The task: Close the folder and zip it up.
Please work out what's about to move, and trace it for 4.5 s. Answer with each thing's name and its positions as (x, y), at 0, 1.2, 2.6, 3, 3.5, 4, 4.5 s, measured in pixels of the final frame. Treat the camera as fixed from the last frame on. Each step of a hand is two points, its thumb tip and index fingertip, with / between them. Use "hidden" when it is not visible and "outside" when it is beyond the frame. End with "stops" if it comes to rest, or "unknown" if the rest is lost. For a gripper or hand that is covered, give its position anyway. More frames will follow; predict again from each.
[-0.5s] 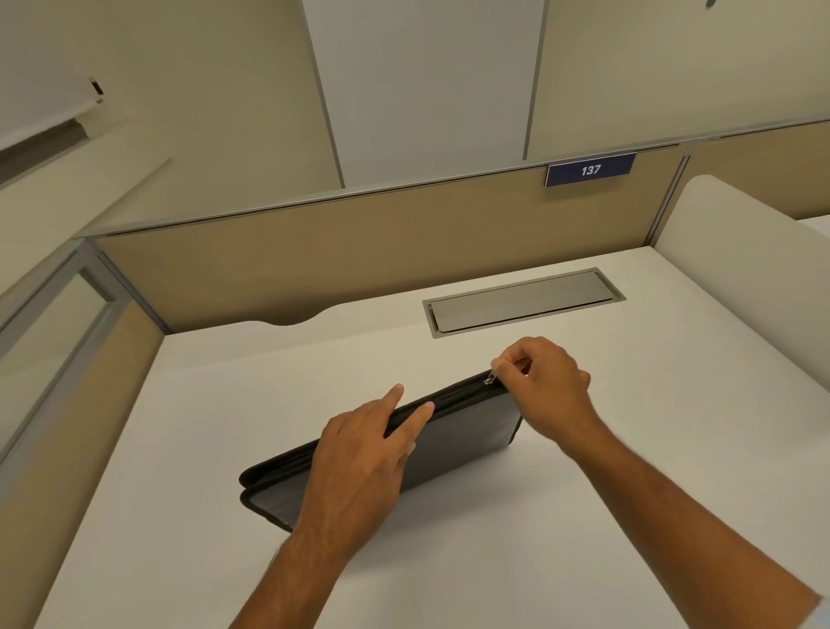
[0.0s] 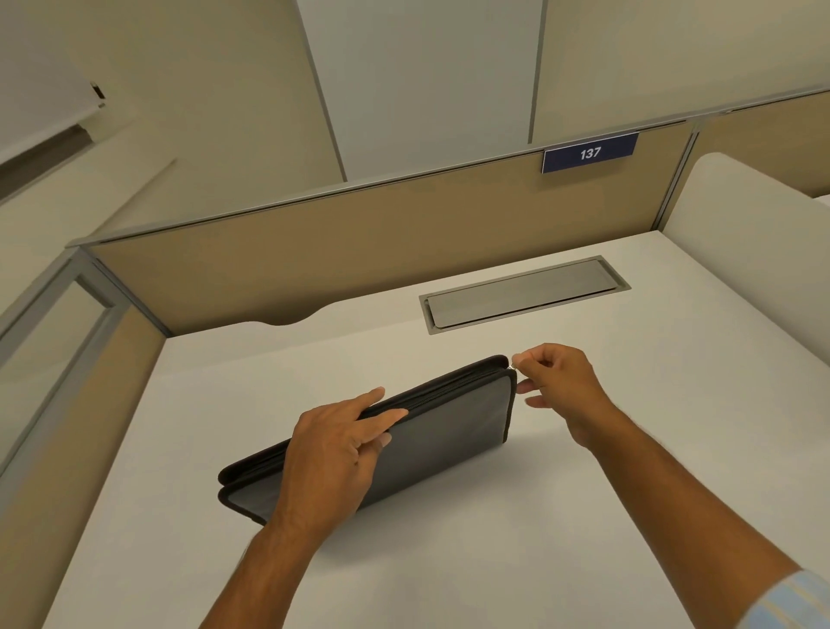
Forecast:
black zip folder with blue stripe: (379, 447) (382, 450) (421, 427) (393, 426) (396, 434) (394, 410) (394, 415)
left hand: (384, 434)/(397, 405) (387, 429)/(406, 411) (444, 392)/(441, 357) (362, 402)/(355, 384) (330, 455)/(342, 468) (334, 431)/(335, 435) (341, 431)/(330, 437)
right hand: (518, 356)/(517, 369) (519, 421)/(528, 438) (363, 486)/(403, 410) (447, 430)/(444, 390) (467, 437)/(453, 409) (453, 422)/(447, 409) (441, 422)/(451, 421)

